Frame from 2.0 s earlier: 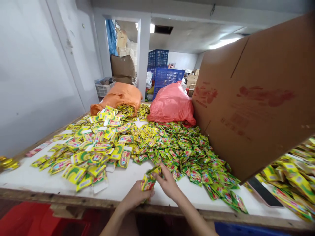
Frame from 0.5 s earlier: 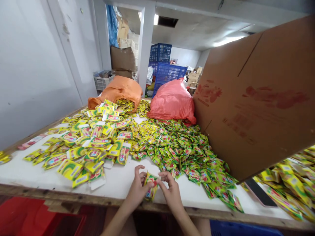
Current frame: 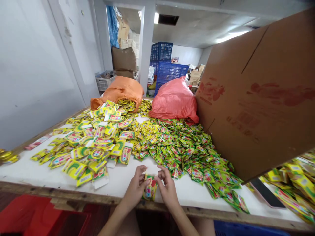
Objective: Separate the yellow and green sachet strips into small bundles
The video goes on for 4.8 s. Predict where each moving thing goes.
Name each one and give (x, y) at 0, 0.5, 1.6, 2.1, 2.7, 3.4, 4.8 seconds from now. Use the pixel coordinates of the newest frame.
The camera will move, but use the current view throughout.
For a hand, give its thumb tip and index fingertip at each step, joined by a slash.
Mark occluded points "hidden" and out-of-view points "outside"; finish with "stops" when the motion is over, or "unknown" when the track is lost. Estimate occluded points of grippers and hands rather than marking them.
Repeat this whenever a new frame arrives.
small yellow carton: (126, 154) (126, 154) (126, 154) (126, 153) (123, 166) (127, 171) (143, 183)
bunch of yellow and green sachets: hidden hidden hidden hidden (139, 163) (150, 179) (153, 167)
left hand: (150, 181)/(148, 171) (148, 180)/(150, 180) (150, 185)/(153, 180) (131, 162)/(130, 152) (122, 175)/(121, 163) (133, 171)/(129, 167) (148, 188)/(149, 184)
right hand: (157, 176)/(157, 167) (154, 182)/(153, 179) (157, 185)/(153, 181) unknown

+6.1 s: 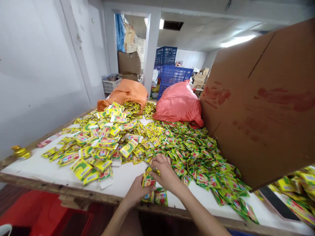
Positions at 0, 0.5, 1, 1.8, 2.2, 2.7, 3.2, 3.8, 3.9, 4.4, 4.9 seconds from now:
small yellow carton: (148, 184) (149, 185) (147, 187) (151, 190) (151, 189) (150, 189) hidden hidden hidden hidden hidden
small yellow carton: (128, 148) (128, 148) (128, 148) (128, 148) (128, 148) (128, 148) (128, 147) (131, 176) (134, 175) (148, 188) (155, 189)
bunch of yellow and green sachets: hidden hidden hidden hidden hidden hidden hidden (163, 174) (170, 182) (171, 192) (173, 190)
left hand: (155, 188)/(154, 178) (155, 190)/(155, 176) (150, 181)/(142, 170) (150, 178)/(152, 178) (151, 173)/(152, 176) (150, 181)/(152, 180) (133, 152)/(132, 142) (137, 174)/(132, 165) (141, 174)/(137, 166) (156, 183)/(155, 179) (163, 189)/(160, 185)
right hand: (151, 173)/(151, 171) (149, 177)/(149, 179) (155, 180)/(155, 174) (155, 181)/(152, 179) (154, 174)/(153, 177) (154, 180)/(151, 178) (204, 202)/(200, 201) (161, 177)/(164, 177) (167, 185)/(170, 183) (173, 200)/(168, 192) (173, 189)/(170, 186)

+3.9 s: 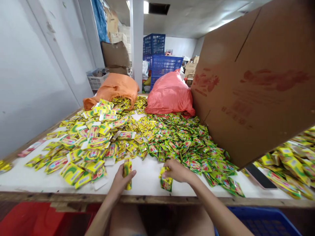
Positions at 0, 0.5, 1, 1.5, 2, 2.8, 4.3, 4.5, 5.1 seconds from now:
small yellow carton: (127, 173) (142, 184) (149, 184) (148, 183) (148, 182) (148, 182) (145, 188) (144, 187) (156, 189)
bunch of yellow and green sachets: (165, 174) (166, 183) (167, 182) (153, 170) (152, 168) hidden hidden hidden hidden
left hand: (135, 171)/(130, 164) (150, 178)/(149, 174) (157, 182)/(154, 179) (156, 182)/(156, 172) (155, 181)/(156, 173) (153, 182)/(153, 170) (142, 180)/(145, 179) (143, 176)/(144, 176) (136, 180)/(137, 169)
right hand: (162, 178)/(164, 175) (168, 191)/(163, 183) (167, 180)/(164, 178) (153, 169)/(153, 169) (152, 169)/(153, 166) (152, 170)/(153, 175) (148, 180)/(145, 178) (147, 176)/(144, 177) (161, 178)/(157, 175)

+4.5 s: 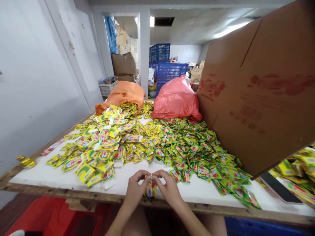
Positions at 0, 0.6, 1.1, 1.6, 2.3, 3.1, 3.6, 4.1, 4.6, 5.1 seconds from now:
small yellow carton: (151, 187) (163, 189) hidden hidden hidden hidden hidden hidden hidden hidden
small yellow carton: (120, 154) (120, 154) (120, 154) (120, 154) (120, 154) (126, 162) (134, 180) (159, 182) stops
bunch of yellow and green sachets: hidden hidden hidden (138, 159) (152, 176) (158, 169) (151, 176) (162, 164) (160, 168) (161, 171)
left hand: (150, 176)/(152, 177) (143, 180)/(144, 169) (109, 168)/(106, 163) (125, 174)/(126, 170) (128, 155)/(130, 155) (126, 156)/(126, 151) (141, 173)/(140, 169) (168, 182)/(165, 176) (169, 183)/(167, 176) (169, 184)/(169, 176)
right hand: (154, 177)/(152, 178) (168, 180)/(164, 177) (191, 186)/(187, 183) (132, 169)/(133, 155) (157, 185)/(154, 177) (161, 169)/(160, 165) (157, 180)/(150, 175) (166, 165)/(164, 157) (164, 171)/(160, 171) (165, 172)/(162, 171)

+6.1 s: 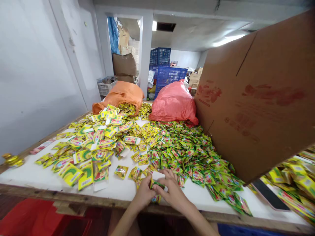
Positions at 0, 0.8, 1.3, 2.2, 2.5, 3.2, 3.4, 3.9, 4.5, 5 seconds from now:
small yellow carton: hidden hidden hidden hidden (98, 161) (91, 163) (118, 168) (138, 177) (151, 185) (151, 184)
bunch of yellow and green sachets: hidden hidden hidden hidden hidden (152, 170) (160, 165) (162, 170) (168, 195) (168, 190)
left hand: (161, 188)/(162, 176) (153, 182)/(155, 177) (155, 181)/(157, 181) (104, 168)/(102, 164) (107, 158)/(94, 154) (94, 166)/(88, 161) (117, 169)/(114, 164) (140, 175)/(138, 171) (156, 179)/(153, 173) (156, 182)/(150, 176)
right hand: (157, 186)/(157, 188) (161, 182)/(158, 177) (160, 182)/(157, 180) unknown

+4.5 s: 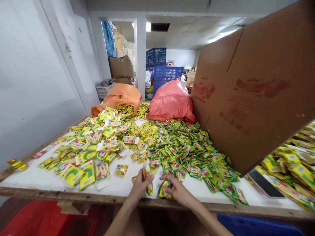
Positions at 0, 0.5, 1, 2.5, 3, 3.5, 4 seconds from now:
small yellow carton: (148, 180) (148, 180) (145, 184) (148, 180) (155, 182) (154, 184) (154, 186)
bunch of yellow and green sachets: (165, 189) (165, 185) (160, 187) (150, 169) hidden hidden hidden
left hand: (153, 175)/(150, 169) (153, 177)/(147, 172) (152, 177)/(151, 175) (156, 183)/(156, 183) (160, 182)/(160, 171) (153, 179)/(149, 171) (152, 180)/(152, 175)
right hand: (165, 189)/(161, 180) (162, 185)/(162, 185) (157, 191)/(157, 191) (150, 171)/(150, 169) (155, 178)/(155, 179) (161, 179)/(162, 174) (161, 180)/(160, 173)

